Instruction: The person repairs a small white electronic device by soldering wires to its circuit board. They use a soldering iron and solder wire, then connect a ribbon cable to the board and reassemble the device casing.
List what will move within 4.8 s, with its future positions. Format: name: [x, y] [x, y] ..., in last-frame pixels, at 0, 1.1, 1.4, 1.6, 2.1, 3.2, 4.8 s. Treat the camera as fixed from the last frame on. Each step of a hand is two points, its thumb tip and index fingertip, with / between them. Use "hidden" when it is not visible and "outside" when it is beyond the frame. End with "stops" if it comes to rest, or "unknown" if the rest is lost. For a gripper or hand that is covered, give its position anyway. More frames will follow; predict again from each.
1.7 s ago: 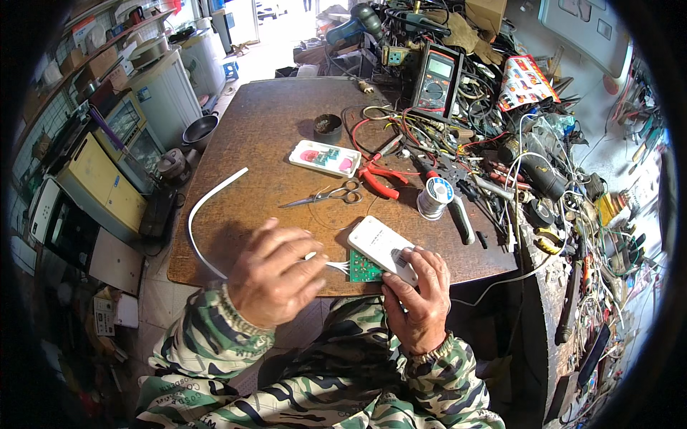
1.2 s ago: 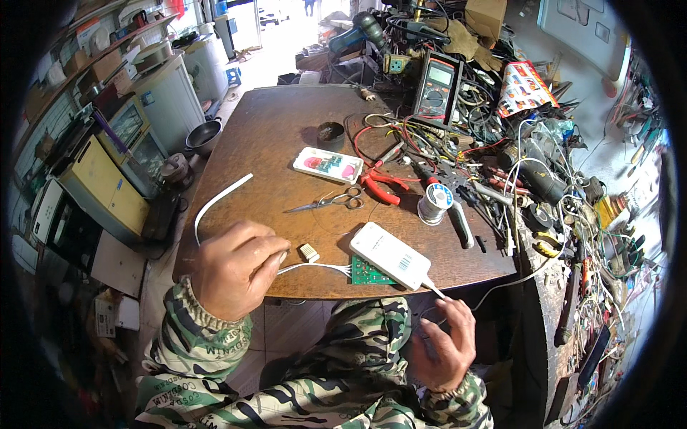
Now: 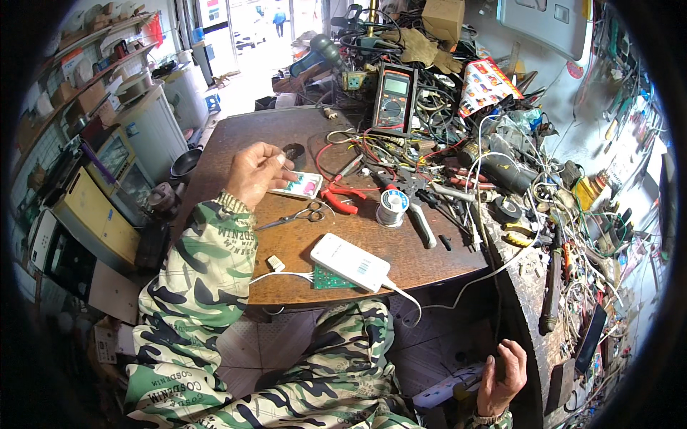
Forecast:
thin piece of solder wire: hidden [363, 253] [356, 248] [345, 233] hidden [313, 242] [311, 282]
left hand: [280, 155]/[282, 156] [357, 257]/[359, 252] [341, 251]/[342, 244] [333, 234]/[334, 228] [278, 197]/[276, 198] [297, 251]/[302, 244] [297, 284]/[295, 278]
right hand: [493, 360]/[503, 346] [370, 268]/[369, 253] [373, 267]/[369, 261] [409, 266]/[407, 261] [581, 358]/[582, 358] [582, 361]/[577, 355] [375, 335]/[386, 322]

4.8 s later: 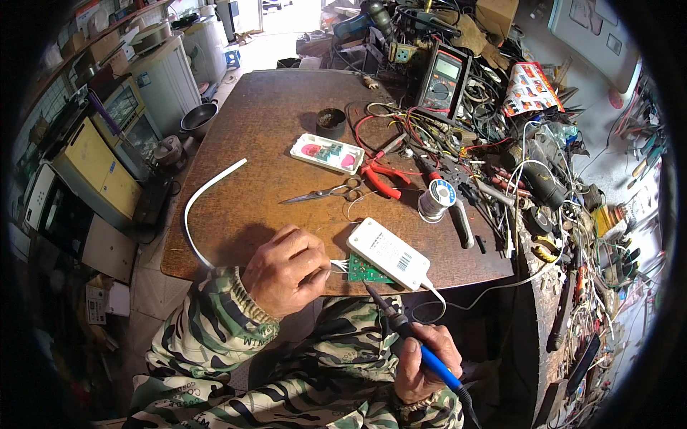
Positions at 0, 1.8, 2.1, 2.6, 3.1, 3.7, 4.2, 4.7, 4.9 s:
blue-handled soldering iron: [421, 350] [408, 347] stops
right hand: [403, 338]/[415, 324] [387, 335]/[402, 318] stops

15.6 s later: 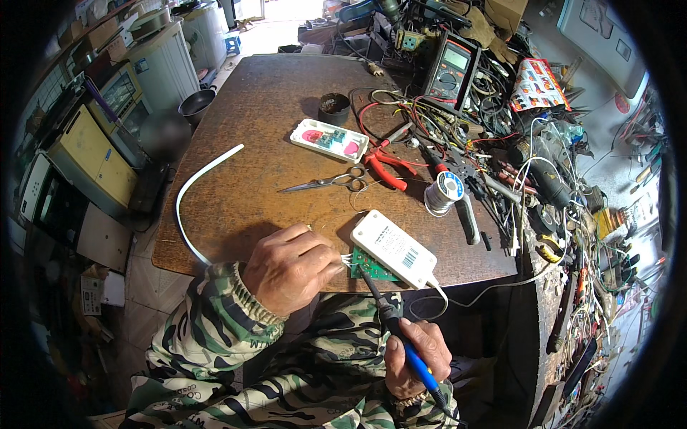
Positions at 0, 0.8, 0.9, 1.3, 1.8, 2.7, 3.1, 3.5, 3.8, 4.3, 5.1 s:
right hand: [387, 338]/[403, 319] [393, 336]/[410, 318] [392, 334]/[411, 314] [393, 330]/[410, 309] stops

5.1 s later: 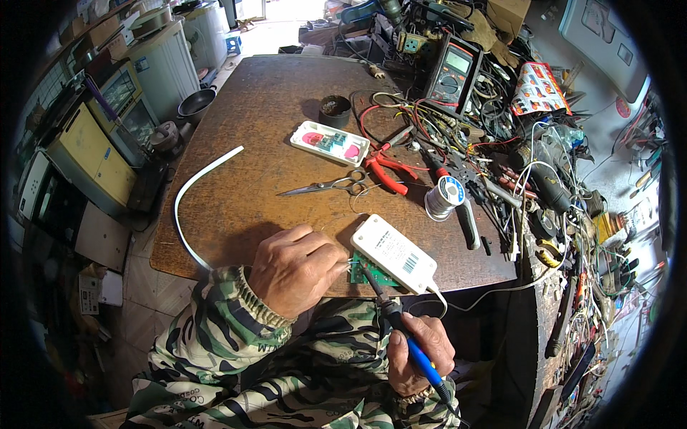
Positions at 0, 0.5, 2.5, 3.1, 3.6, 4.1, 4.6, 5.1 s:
blue-handled soldering iron: [409, 341] [409, 341] [416, 338] [416, 338] [416, 338] [431, 340] [445, 304] [431, 293]
right hand: [390, 331]/[405, 313] [390, 331]/[406, 312] [397, 330]/[409, 311] [397, 330]/[408, 311] [396, 331]/[409, 312] [414, 339]/[434, 315] [432, 300]/[451, 276] [409, 299]/[431, 270]

